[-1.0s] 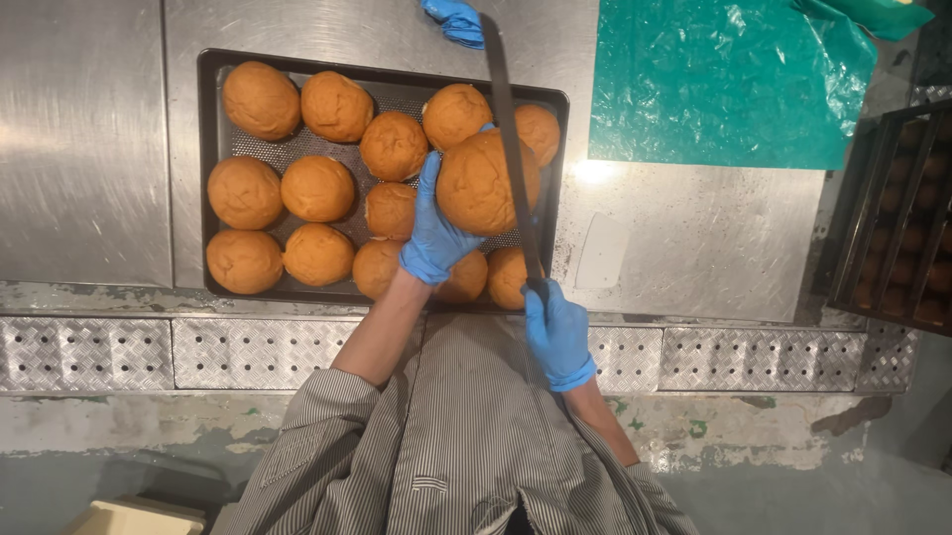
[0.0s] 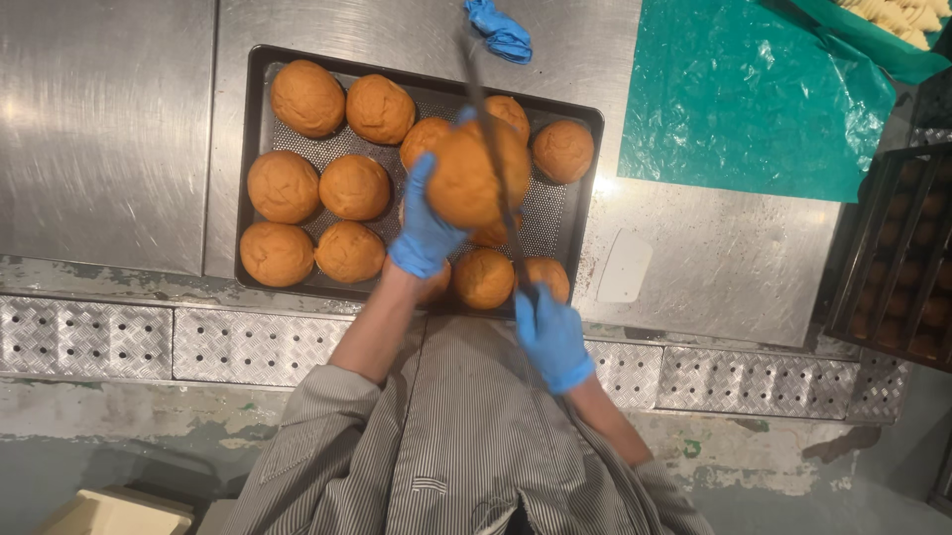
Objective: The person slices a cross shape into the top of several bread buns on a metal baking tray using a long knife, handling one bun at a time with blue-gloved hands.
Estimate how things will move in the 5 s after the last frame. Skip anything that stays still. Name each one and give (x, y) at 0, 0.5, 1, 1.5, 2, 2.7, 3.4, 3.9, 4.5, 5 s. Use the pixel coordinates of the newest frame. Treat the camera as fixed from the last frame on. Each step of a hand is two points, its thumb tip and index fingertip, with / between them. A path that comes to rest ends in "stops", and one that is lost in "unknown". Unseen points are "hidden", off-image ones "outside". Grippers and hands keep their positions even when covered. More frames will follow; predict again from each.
round golden bread bun: (478, 174) (462, 172) (389, 149) (422, 158) (419, 158) (425, 158) (363, 122) (445, 161) (446, 162) (463, 161)
long black-handled bread knife: (497, 175) (477, 190) (445, 223) (488, 145) (445, 141) (460, 201) (447, 217) (531, 150) (487, 149) (480, 126)
left hand: (421, 155)/(466, 138) (410, 161)/(455, 144) (309, 137)/(378, 93) (341, 154)/(402, 126) (353, 151)/(398, 107) (363, 146)/(417, 115) (301, 128)/(350, 95) (376, 143)/(439, 118) (375, 150)/(426, 105) (397, 145)/(442, 110)
right hand: (520, 297)/(530, 284) (507, 302)/(519, 290) (506, 318)/(516, 306) (503, 285)/(499, 277) (480, 281)/(487, 269) (499, 317)/(503, 301) (525, 329)/(534, 315) (527, 296)/(521, 292) (504, 296)/(505, 286) (502, 271)/(511, 252)

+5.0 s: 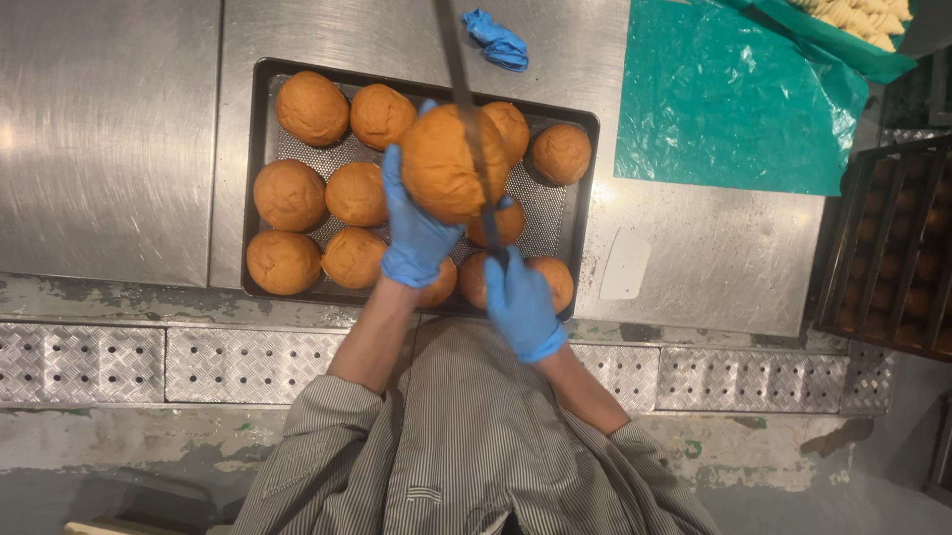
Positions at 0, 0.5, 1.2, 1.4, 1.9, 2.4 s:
round golden bread bun: (454, 162) (451, 152) (483, 155) (529, 223) (512, 208) (512, 208)
long black-handled bread knife: (470, 131) (446, 132) (575, 259) (601, 285) (577, 241) (589, 217)
left hand: (389, 148)/(432, 114) (382, 145)/(429, 111) (441, 136)/(445, 125) (522, 195)/(521, 184) (408, 178)/(410, 146) (182, 198)/(171, 193)
right hand: (494, 273)/(503, 254) (478, 260)/(495, 243) (565, 351)/(570, 347) (585, 337)/(592, 334) (568, 305)/(582, 304) (534, 232)/(541, 235)

